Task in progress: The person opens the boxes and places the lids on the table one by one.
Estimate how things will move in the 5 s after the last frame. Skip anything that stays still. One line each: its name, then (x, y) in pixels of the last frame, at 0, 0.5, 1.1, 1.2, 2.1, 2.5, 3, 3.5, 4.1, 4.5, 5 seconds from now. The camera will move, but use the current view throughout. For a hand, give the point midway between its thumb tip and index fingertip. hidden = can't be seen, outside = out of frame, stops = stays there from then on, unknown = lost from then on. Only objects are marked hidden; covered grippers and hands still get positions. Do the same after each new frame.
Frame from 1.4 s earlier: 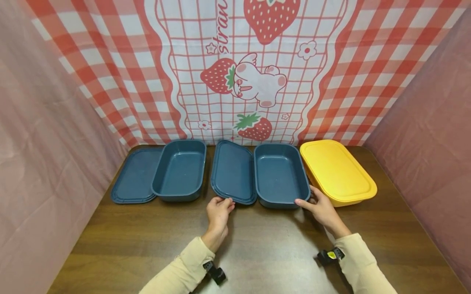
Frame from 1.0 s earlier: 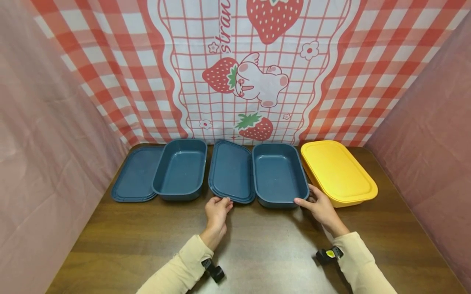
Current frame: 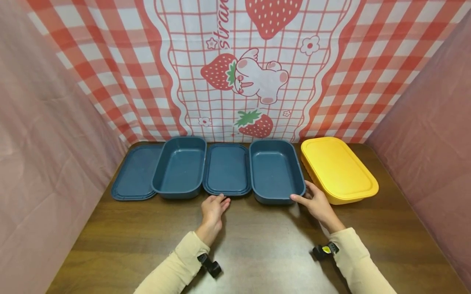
left hand: (228, 194) (227, 195) (230, 199) (230, 200) (233, 196) (236, 193) (240, 188) (246, 182) (251, 177) (253, 175) (259, 172)
right hand: (299, 186) (300, 186) (299, 186) (300, 186) (303, 183) (304, 183) (304, 182) (303, 181) (304, 180) (306, 179) (309, 179)

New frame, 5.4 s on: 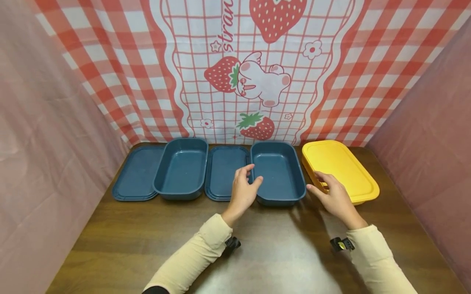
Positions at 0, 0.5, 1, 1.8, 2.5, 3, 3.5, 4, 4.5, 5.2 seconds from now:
left hand: (263, 170) (271, 170) (278, 171) (291, 174) (304, 182) (311, 188) (318, 196) (323, 202) (325, 206) (324, 207)
right hand: (314, 179) (318, 178) (323, 180) (328, 181) (334, 184) (336, 185) (340, 188) (340, 190) (340, 193) (340, 198)

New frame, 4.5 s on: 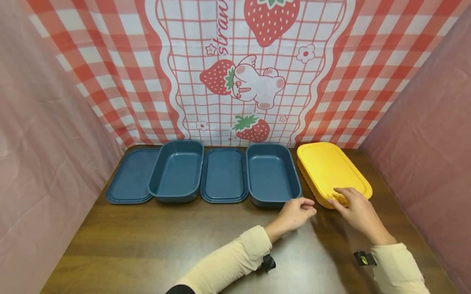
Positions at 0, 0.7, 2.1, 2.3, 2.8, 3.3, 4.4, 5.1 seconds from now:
left hand: (319, 207) (319, 208) (326, 203) (327, 202) stops

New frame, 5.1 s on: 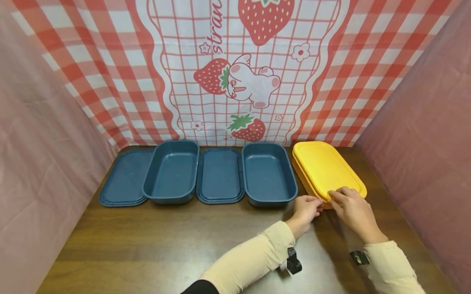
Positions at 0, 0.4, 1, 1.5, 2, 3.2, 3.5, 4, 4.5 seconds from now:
yellow plastic lid: (329, 170) (329, 168) (329, 169) (330, 169) (330, 168) (333, 163) (333, 160) (336, 158) (346, 161)
right hand: (332, 198) (333, 197) (333, 196) (335, 195) (337, 193) (350, 188) (354, 186) (360, 183) (372, 179)

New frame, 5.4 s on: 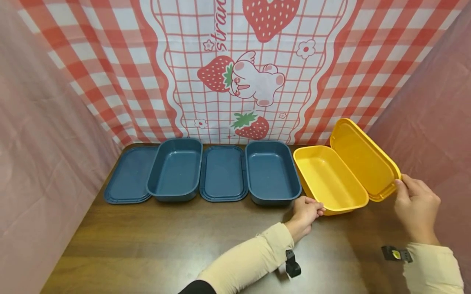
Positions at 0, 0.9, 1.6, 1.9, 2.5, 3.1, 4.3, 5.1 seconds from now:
yellow plastic lid: (366, 159) (375, 163) (378, 167) (378, 168) (377, 171) (376, 174) (378, 176) (378, 178)
right hand: (401, 176) (413, 179) (418, 183) (416, 184) (413, 187) (412, 189) (411, 195) (412, 199)

